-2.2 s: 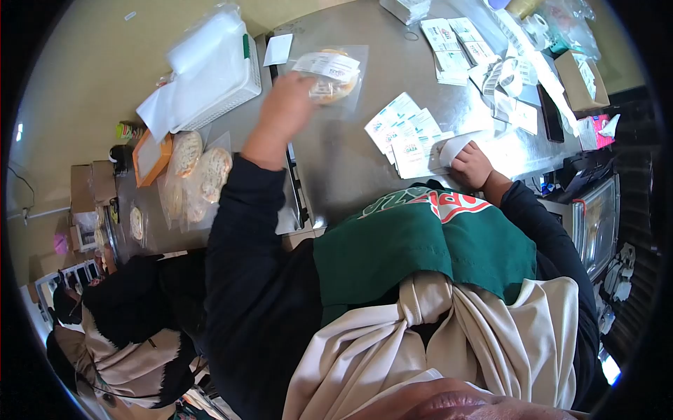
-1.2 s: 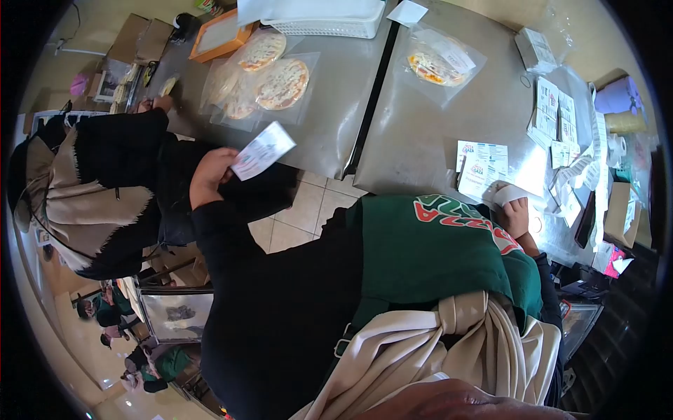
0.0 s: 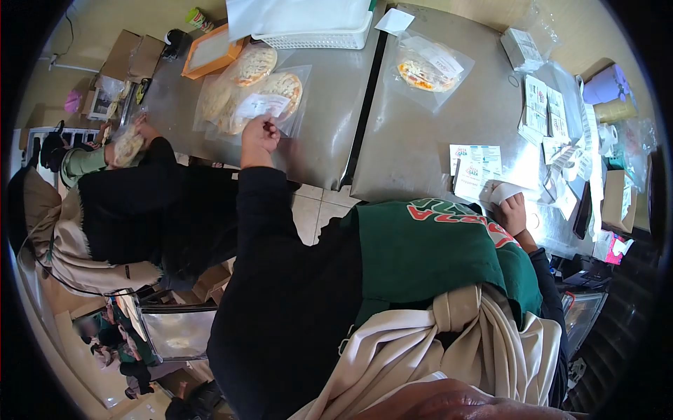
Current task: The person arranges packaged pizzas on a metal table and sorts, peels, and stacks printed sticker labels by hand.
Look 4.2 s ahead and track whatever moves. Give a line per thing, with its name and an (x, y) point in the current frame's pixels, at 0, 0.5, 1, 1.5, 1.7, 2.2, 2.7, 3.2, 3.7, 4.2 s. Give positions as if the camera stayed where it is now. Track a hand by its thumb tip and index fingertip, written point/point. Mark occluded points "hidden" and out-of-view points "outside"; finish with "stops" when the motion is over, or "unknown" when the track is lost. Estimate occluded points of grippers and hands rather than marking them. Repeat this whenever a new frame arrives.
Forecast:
bagged mini pizza: (280, 94) (280, 94) (287, 93) (286, 101) (311, 85) (427, 66) stops
printed pizza label: (263, 106) (274, 108) (274, 98) (284, 92) (318, 74) (430, 56) stops
printed pizza label: (475, 154) (475, 154) (475, 154) (475, 154) (475, 154) (475, 154) (482, 158) (271, 113) (245, 110) (258, 84)
left hand: (270, 114)/(268, 117) (288, 109)/(288, 112) (295, 106)/(299, 117) (260, 70)/(263, 63) (297, 8)/(303, 5) (421, 61)/(430, 60) (469, 162)/(464, 149) (269, 143)/(275, 137) (244, 129)/(246, 130) (254, 97)/(255, 100)

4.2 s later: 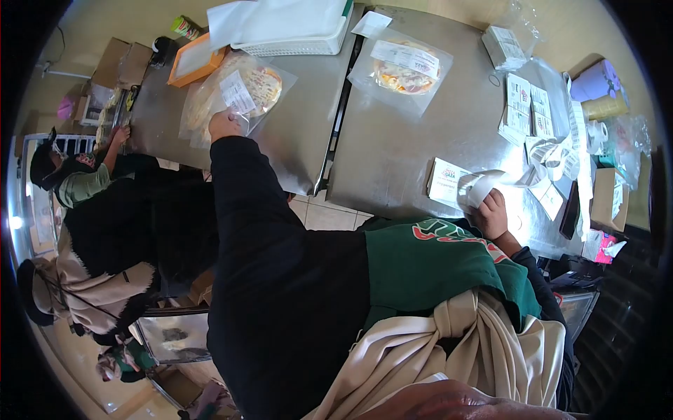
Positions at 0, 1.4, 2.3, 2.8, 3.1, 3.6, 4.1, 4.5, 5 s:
bagged mini pizza: (258, 90) (411, 42) (433, 72) (406, 66) (424, 66) (469, 73) (502, 64) stops
printed pizza label: (237, 93) (381, 28) (414, 53) (392, 47) (422, 44) (451, 53) hidden hidden hidden
long white sticker strip: (481, 186) (480, 186) (479, 186) (481, 187) (482, 189) (510, 192) (525, 200) (567, 176) (570, 178)
left hand: (233, 107)/(234, 109) (346, 2)/outside (412, 87)/(391, 98) (363, 62)/(358, 65) (372, 59)/(374, 57) (443, 102)/(431, 96) (512, 205)/(508, 202) (512, 226)/(516, 211) (465, 204)/(471, 177)
right hand: (475, 211)/(476, 198) (476, 213)/(481, 206) (478, 212)/(482, 205) (480, 214)/(484, 208) (480, 214)/(482, 206) (503, 215)/(504, 206) (514, 228)/(512, 233) (557, 198)/(567, 194) (553, 195)/(550, 189)

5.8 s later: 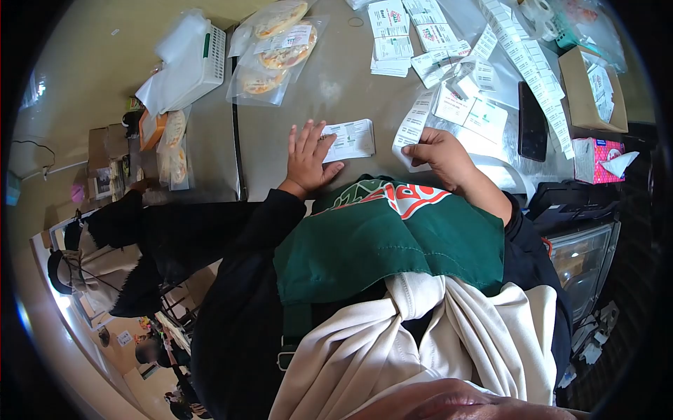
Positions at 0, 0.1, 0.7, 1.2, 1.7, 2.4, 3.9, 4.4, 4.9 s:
long white sticker strip: (414, 122) (416, 123) (430, 118) (420, 123) (434, 120) (433, 122) (437, 117) (440, 117) (446, 113)
printed pizza label: (347, 140) (347, 140) (347, 140) (347, 140) (347, 140) (347, 140) (335, 126) (329, 127) (357, 79)
left hand: (341, 158)/(333, 136) (345, 155)/(339, 136) (394, 160)/(394, 146) (389, 163)/(391, 154) (332, 130)/(333, 131) (339, 149)/(335, 150) (315, 132)/(310, 126) (309, 122)/(310, 119) (335, 75)/(332, 76)
right hand: (405, 148)/(400, 145) (407, 151)/(402, 148) (410, 140)/(404, 151) (405, 147)/(410, 159) (416, 134)/(423, 148) (411, 144)/(418, 157) (415, 141)/(423, 156) (418, 142)/(425, 156) (423, 146)/(427, 158)

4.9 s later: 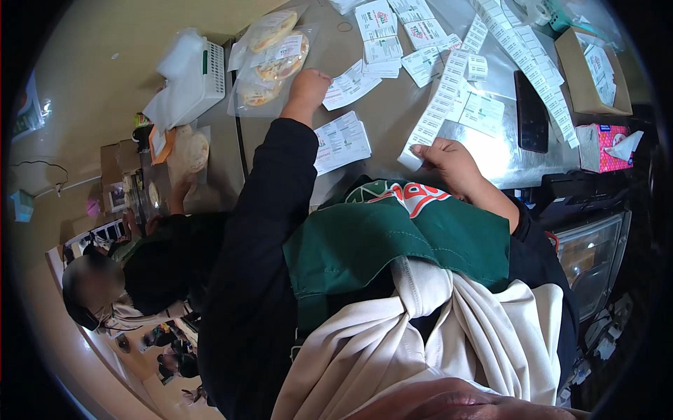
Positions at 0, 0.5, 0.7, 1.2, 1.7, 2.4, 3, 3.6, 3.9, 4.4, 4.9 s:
long white sticker strip: (435, 113) (424, 117) (421, 123) (421, 120) (414, 120) (418, 121) (421, 118) (426, 111) (427, 101) stops
printed pizza label: (351, 84) (338, 93) stops
printed pizza label: (341, 140) (341, 140) (341, 140) (341, 140) (341, 140) (333, 144) (329, 134) (318, 120) (316, 111) (328, 84) (348, 82)
left hand: (329, 82)/(327, 83) (390, 146)/(390, 130) (390, 165)/(390, 154) (329, 144)/(328, 143) (337, 155)/(335, 155) (327, 157)/(314, 141) (304, 139)/(302, 133) (294, 118)/(295, 117) (291, 108)/(296, 103) (305, 83)/(301, 79) (319, 78)/(318, 78)
right hand: (416, 147)/(421, 160) (407, 152)/(402, 150) (407, 146)/(405, 157) (411, 142)/(407, 152) (403, 147)/(403, 162) (407, 145)/(410, 163) (409, 144)/(412, 161) (400, 145)/(408, 159) (402, 144)/(412, 147) (400, 149)/(411, 154) (401, 149)/(409, 152)

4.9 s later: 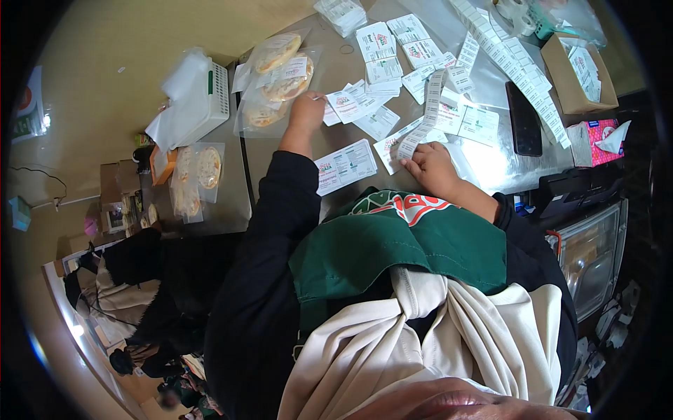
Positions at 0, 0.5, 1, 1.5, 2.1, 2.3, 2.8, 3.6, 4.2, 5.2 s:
long white sticker strip: (429, 117) (429, 116) (429, 118) (468, 117) (462, 117) (456, 116) (445, 120) (380, 183) (392, 190) (413, 168)
printed pizza label: (392, 148) (392, 148) (392, 148) (392, 148) (424, 163) (414, 168) (308, 184) hidden hidden hidden
printed pizza label: (377, 122) (377, 122) (395, 124) (410, 126) (423, 132) (417, 133) (345, 153) (335, 165) stops
left hand: (324, 98)/(322, 99) (376, 128)/(369, 113) (379, 122)/(371, 120) (408, 142)/(388, 117) (414, 175)/(402, 135) (411, 171)/(396, 133) (331, 154)/(335, 142) (343, 209)/(342, 203) (341, 164)/(341, 167) (346, 167)/(337, 157)
right hand: (405, 163)/(413, 166) (406, 162)/(415, 167) (407, 165)/(419, 169) (462, 131)/(453, 149) (442, 142)/(437, 152) (436, 143)/(430, 152) (438, 145)/(429, 148) (369, 197)/(367, 204) (380, 212)/(376, 217) (404, 194)/(401, 205)

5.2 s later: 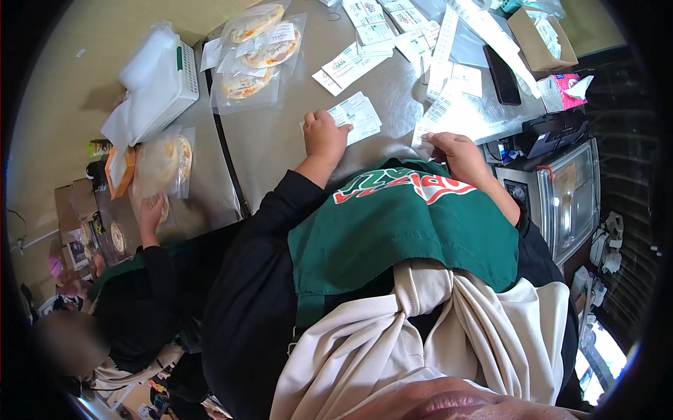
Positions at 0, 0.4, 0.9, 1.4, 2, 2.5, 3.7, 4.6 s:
printed pizza label: (354, 115) (347, 122) (336, 115) (356, 64) (349, 67) stops
left hand: (347, 127)/(334, 119) (324, 137)/(312, 119) (309, 115)/(307, 112) (328, 62)/(321, 64) (417, 132)/(419, 114) (402, 145)/(405, 135) (363, 118)/(351, 121) (333, 116)/(327, 111)
right hand: (431, 135)/(426, 149) (435, 137)/(430, 148) (441, 136)/(435, 146) (448, 134)/(441, 146) (434, 127)/(430, 132) (424, 128)/(423, 136) (424, 131)/(422, 143) (425, 132)/(423, 145)

